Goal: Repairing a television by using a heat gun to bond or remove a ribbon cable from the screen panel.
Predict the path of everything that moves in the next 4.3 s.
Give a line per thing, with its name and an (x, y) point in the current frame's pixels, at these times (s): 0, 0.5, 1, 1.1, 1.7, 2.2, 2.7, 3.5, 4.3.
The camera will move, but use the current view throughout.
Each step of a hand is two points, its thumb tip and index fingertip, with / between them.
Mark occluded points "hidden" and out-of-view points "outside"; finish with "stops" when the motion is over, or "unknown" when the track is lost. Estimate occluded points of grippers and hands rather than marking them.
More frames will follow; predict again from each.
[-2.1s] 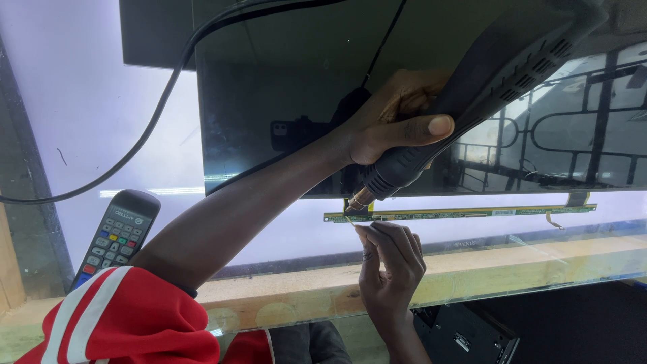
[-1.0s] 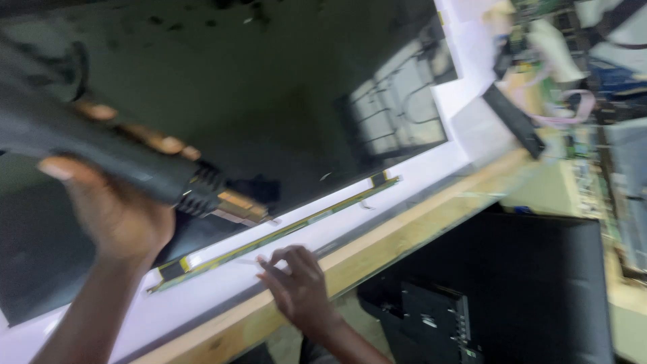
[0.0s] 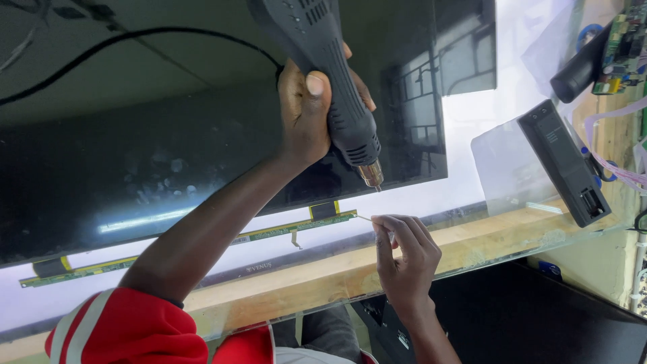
black heat gun: (329, 71) (339, 92) (358, 105) (359, 106) (362, 104) (365, 104) (360, 103) (362, 102) (379, 101)
thin toothpick: (365, 217) (350, 214) (351, 217) (350, 218) (349, 220) (347, 221) (347, 221) stops
left hand: (312, 82)/(345, 56) (329, 118)/(356, 89) (346, 133)/(373, 116) (347, 133)/(374, 117) (353, 130)/(385, 101) (355, 131)/(390, 98) (349, 128)/(381, 106) (347, 127)/(385, 101) (366, 140)/(399, 99)
right hand: (377, 225)/(373, 219) (364, 220)/(360, 216) (363, 224)/(358, 221) (362, 225)/(356, 221) (362, 227)/(356, 222) (357, 230)/(352, 224) (358, 229)/(354, 225) (354, 231)/(348, 226) (351, 232)/(346, 226)

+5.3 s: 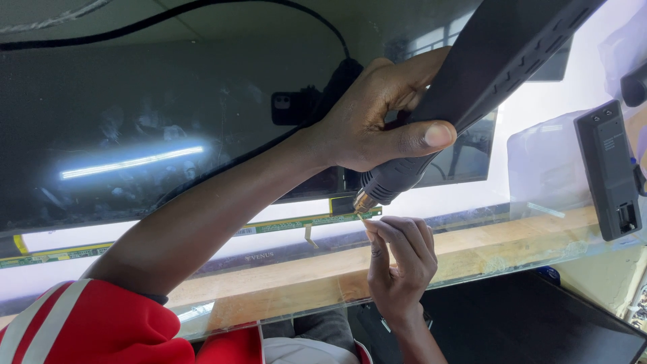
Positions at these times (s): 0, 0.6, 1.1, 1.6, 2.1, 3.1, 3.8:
left hand: (447, 135)/(484, 94) (449, 136)/(482, 97) (448, 135)/(487, 89) (447, 136)/(484, 94) (449, 135)/(483, 96) (445, 138)/(478, 104) (445, 139)/(492, 80)

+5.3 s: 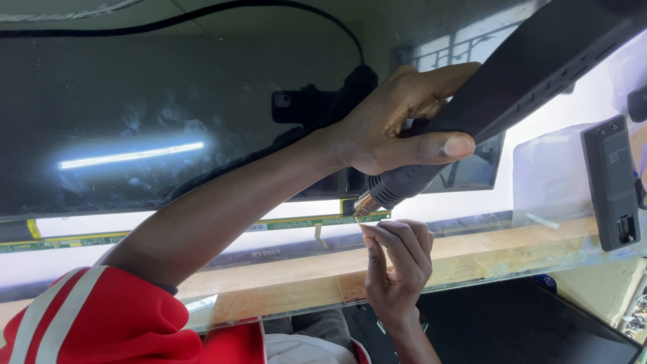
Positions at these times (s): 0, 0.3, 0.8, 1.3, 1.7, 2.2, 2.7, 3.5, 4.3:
black heat gun: (492, 92) (492, 93) (488, 93) (490, 95) (490, 94) (490, 94) (490, 92) (486, 98) (424, 33)
thin toothpick: (360, 223) (344, 239) (369, 223) (356, 224) (356, 223) (352, 225) (352, 225) (349, 226) (399, 228)
left hand: (465, 147)/(505, 108) (463, 146)/(508, 99) (458, 144)/(507, 93) (461, 147)/(506, 104) (461, 146)/(509, 91) (461, 145)/(508, 96) (459, 144)/(506, 99) (455, 149)/(506, 100) (425, 84)/(448, 35)
right hand: (368, 235)/(363, 228) (363, 242)/(357, 238) (378, 237)/(376, 230) (365, 235)/(362, 226) (367, 234)/(362, 227) (363, 235)/(360, 227) (362, 235)/(360, 226) (361, 235)/(359, 228) (400, 246)/(403, 230)

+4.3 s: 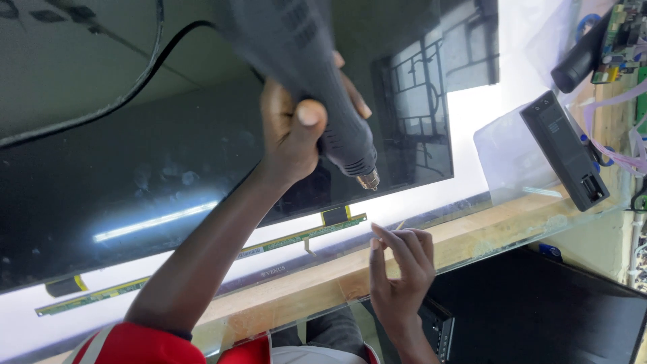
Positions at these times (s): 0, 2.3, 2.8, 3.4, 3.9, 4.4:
black heat gun: (313, 81) hidden hidden (148, 251) (139, 180) (142, 172)
right hand: (374, 238)/(374, 224) (452, 178)/(457, 184) (451, 166)/(458, 176) (441, 165)/(435, 166) (439, 168)/(433, 170) (390, 178)/(388, 184)

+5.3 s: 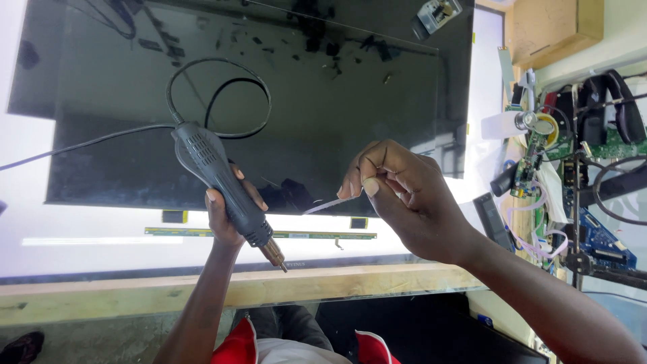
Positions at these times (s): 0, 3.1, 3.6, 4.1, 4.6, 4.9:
black heat gun: (224, 187) outside outside (148, 176) (291, 158) (317, 157)
long thin black plastic strip: (326, 205) hidden (193, 38) (327, 116) stops
left hand: (212, 192)/(240, 177) outside outside/(9, 182) (134, 193)/(186, 168) (325, 179)/(307, 156) (353, 179)/(338, 156)

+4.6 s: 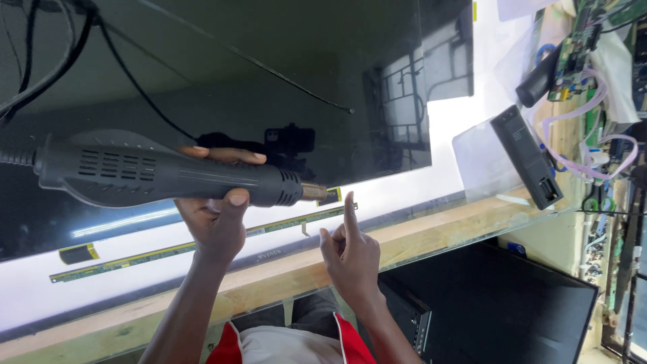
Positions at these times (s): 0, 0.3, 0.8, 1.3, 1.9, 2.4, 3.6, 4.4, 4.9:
black heat gun: (172, 176) (215, 161) (265, 154) (275, 153) (278, 151) (278, 150) (272, 152) (269, 152) (261, 155)
left hand: (239, 194)/(210, 157) (289, 177)/(257, 144) (319, 174)/(300, 143) (329, 174)/(313, 148) (333, 174)/(323, 159) (333, 174)/(324, 160) (328, 176)/(321, 168) (324, 176)/(316, 170) (318, 177)/(312, 173)
right hand: (326, 231)/(355, 192) (338, 220)/(341, 199) (339, 199)/(335, 204) stops

